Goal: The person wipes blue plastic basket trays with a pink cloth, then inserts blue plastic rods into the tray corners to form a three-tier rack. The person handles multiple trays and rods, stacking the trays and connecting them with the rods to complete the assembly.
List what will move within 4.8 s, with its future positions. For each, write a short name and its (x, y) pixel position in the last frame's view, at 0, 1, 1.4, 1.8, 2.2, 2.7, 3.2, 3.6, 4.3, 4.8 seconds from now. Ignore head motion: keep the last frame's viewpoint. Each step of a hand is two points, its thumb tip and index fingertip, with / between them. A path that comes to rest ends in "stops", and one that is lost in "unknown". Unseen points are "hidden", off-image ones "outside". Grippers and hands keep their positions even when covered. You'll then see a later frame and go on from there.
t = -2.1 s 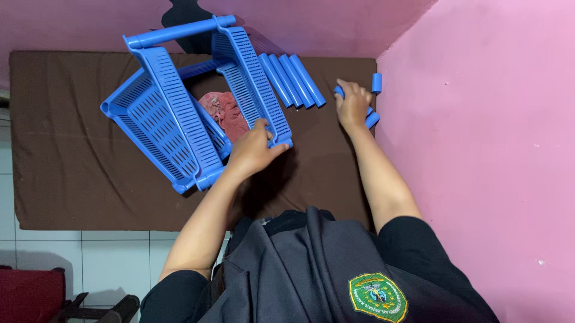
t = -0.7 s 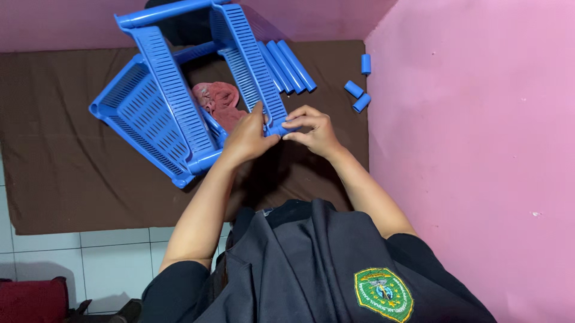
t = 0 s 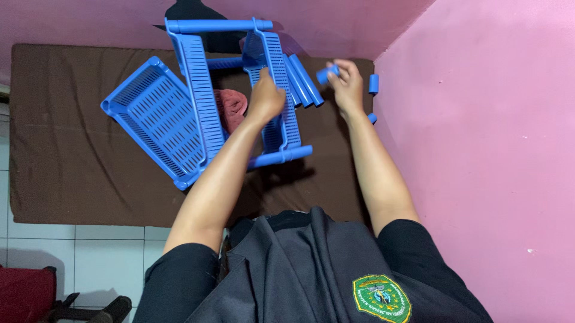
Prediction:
blue plastic tiered rack: (238, 94) (227, 105) (233, 98) (221, 99) (214, 100) (218, 100) (233, 96) (225, 93) (222, 99) (216, 102)
short blue plastic foot: (303, 151) (282, 180) (276, 181) (235, 201) (198, 202) (207, 202) (226, 207) (231, 200) (231, 200) (232, 188)
short blue plastic foot: (328, 74) (295, 43) (312, 52) (298, 53) (274, 53) (278, 61) (268, 24) (267, 31) (289, 55) (292, 60)
short blue plastic foot: (371, 118) (371, 118) (352, 100) (336, 84) (316, 64) (308, 75) (337, 35) (319, 43) (307, 61) hidden
left hand: (280, 86)/(272, 72) (285, 78)/(263, 47) (296, 84)/(278, 48) (275, 82)/(280, 47) (248, 77)/(264, 47) (250, 87)/(265, 66) (241, 70)/(255, 38) (243, 69)/(258, 49) (260, 82)/(276, 75) (283, 78)/(260, 41)
right hand: (330, 74)/(335, 61) (298, 45)/(294, 28) (355, 113)/(371, 105) (333, 88)/(346, 74) (320, 64)/(324, 58) (307, 74)/(312, 65) (328, 38)/(331, 20) (315, 43)/(311, 24) (314, 43)/(287, 42) (361, 81)/(368, 83)

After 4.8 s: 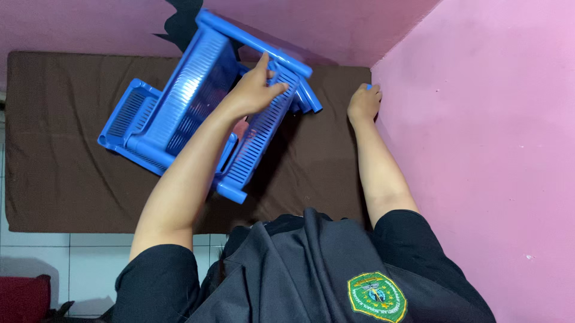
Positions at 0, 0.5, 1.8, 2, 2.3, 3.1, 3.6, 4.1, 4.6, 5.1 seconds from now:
blue plastic tiered rack: (220, 108) (233, 106) (233, 74) (231, 76) (235, 74) (260, 74) (271, 88) (175, 80) (193, 73) (295, 64)
short blue plastic foot: (235, 195) (250, 180) hidden hidden (308, 19) hidden hidden hidden hidden hidden
short blue plastic foot: (300, 68) (315, 64) hidden hidden hidden hidden hidden hidden hidden hidden
short blue plastic foot: (369, 88) (321, 116) (309, 131) (306, 131) (302, 134) (323, 150) hidden hidden hidden hidden
long blue plastic rod: (310, 96) (310, 96) (310, 96) (310, 96) (310, 96) hidden hidden (302, 67) (306, 77) (449, 56)
long blue plastic rod: hidden hidden hidden hidden hidden hidden hidden (294, 75) (304, 85) (426, 59)
left hand: (289, 85)/(265, 47) (226, 183)/(231, 158) (276, 112)/(263, 125) (272, 109)/(262, 124) (273, 108)/(265, 123) (256, 105)/(241, 83) (328, 163)/(317, 124) (182, 124)/(159, 106) (208, 121)/(180, 107) (306, 98)/(296, 88)
right hand: (363, 87)/(370, 89) (321, 117)/(320, 103) (303, 135)/(314, 114) (300, 133)/(315, 108) (298, 134)/(310, 109) (347, 66)/(344, 70) (352, 104)/(343, 100) (295, 78)/(290, 76) (306, 102)/(314, 72) (412, 86)/(449, 44)

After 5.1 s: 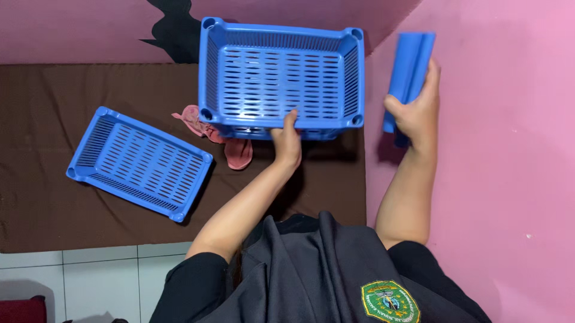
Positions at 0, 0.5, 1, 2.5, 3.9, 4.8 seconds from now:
blue plastic tiered rack: (281, 81) (293, 88) (320, 85) (314, 86) (316, 92) (313, 93)
long blue plastic rod: (418, 72) (298, 85) (298, 85) (248, 8) (231, 14) (231, 14)
long blue plastic rod: (402, 72) (256, 85) (256, 85) (256, 85) (269, 100) (249, 116)
long blue plastic rod: (402, 137) (289, 103) stops
pink cloth: (223, 139) (223, 139) (215, 132) stops
left hand: (293, 112)/(284, 103) (256, 157)/(252, 152) (224, 144)/(218, 134) (243, 65)/(234, 49) (260, 142)/(244, 114) (257, 134)/(247, 117)
right hand: (392, 96)/(421, 58) (269, 145)/(268, 118) (308, 125)/(301, 125) outside (269, 97)/(275, 81) (242, 124)/(242, 104)

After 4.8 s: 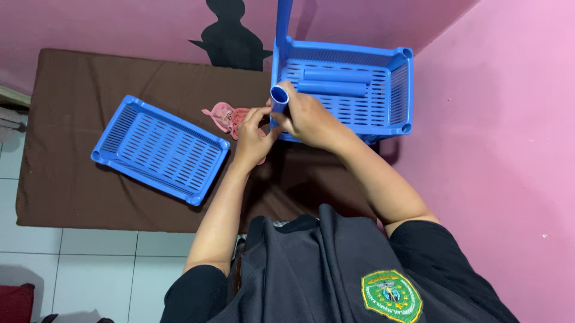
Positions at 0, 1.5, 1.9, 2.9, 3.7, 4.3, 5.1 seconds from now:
blue plastic tiered rack: (343, 92) (334, 75) (332, 74) (333, 80) (336, 102) stops
blue plastic basket tray: (161, 150) (161, 150) (161, 150) (161, 150) (161, 150) (164, 138) outside
long blue plastic rod: (279, 106) (269, 94) stops
long blue plastic rod: (332, 89) (466, 104) (452, 100) (434, 102) stops
long blue plastic rod: (337, 76) (337, 76) (337, 76) (464, 21) (435, 5) stops
left hand: (283, 126)/(276, 108) (368, 122)/(359, 117) (363, 95)/(357, 87) (366, 120)/(357, 62) (358, 87)/(349, 62) (220, 154)/(218, 150) (423, 116)/outside
right hand: (273, 113)/(276, 93) (420, 104)/(437, 98) (411, 110)/(422, 95) (437, 26)/(451, 24) (483, 4)/(479, 5) (246, 144)/(247, 141) (380, 48)/(390, 10)

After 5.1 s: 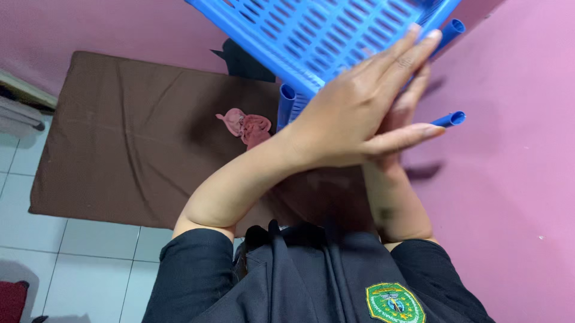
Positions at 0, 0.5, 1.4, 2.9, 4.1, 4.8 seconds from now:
blue plastic tiered rack: (298, 108) (298, 108) (298, 108) (298, 108) (341, 101) (339, 104)
blue plastic basket tray: (323, 27) (376, 44) (384, 58) (380, 57) (254, 87) (258, 89)
left hand: (423, 135)/(417, 38) (294, 53)/(283, 32) (304, 105)/(290, 86) (293, 93)/(282, 79) (233, 106)/(251, 108) (238, 105)/(259, 112)
right hand: (389, 80)/(398, 50) (495, 79)/(484, 53) (476, 104)/(472, 89) (435, 121)/(480, 95) (281, 129)/(282, 114) (281, 136)/(280, 119)

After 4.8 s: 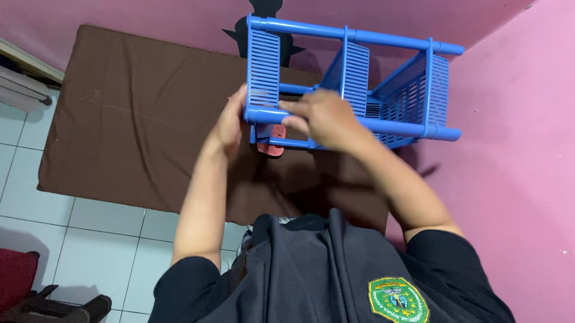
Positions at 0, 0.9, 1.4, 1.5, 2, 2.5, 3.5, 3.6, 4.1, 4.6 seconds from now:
blue plastic tiered rack: (352, 90) (347, 109) (325, 126) (322, 129) (324, 130) (326, 128) (318, 118) (319, 118) (334, 107) (363, 95)
blue plastic basket tray: (263, 72) (271, 92) (256, 110) (256, 113) (255, 116) (258, 119) (250, 113) (249, 114) (267, 93) (285, 76)
left hand: (242, 90)/(265, 96) (252, 76)/(268, 89) (265, 82)/(263, 99) (264, 70)/(256, 77) (252, 46)/(253, 54) (262, 59)/(262, 65) (243, 45)/(245, 38) (243, 46)/(244, 42) (261, 108)/(259, 113) (266, 115)/(270, 113)
right hand: (288, 123)/(287, 105) (305, 119)/(301, 90) (302, 114)/(302, 95) (312, 82)/(316, 55) (305, 61)/(298, 48) (325, 68)/(326, 42) (418, 67)/(419, 67) (418, 63)/(420, 62) (342, 136)/(352, 123) (350, 113)/(381, 95)

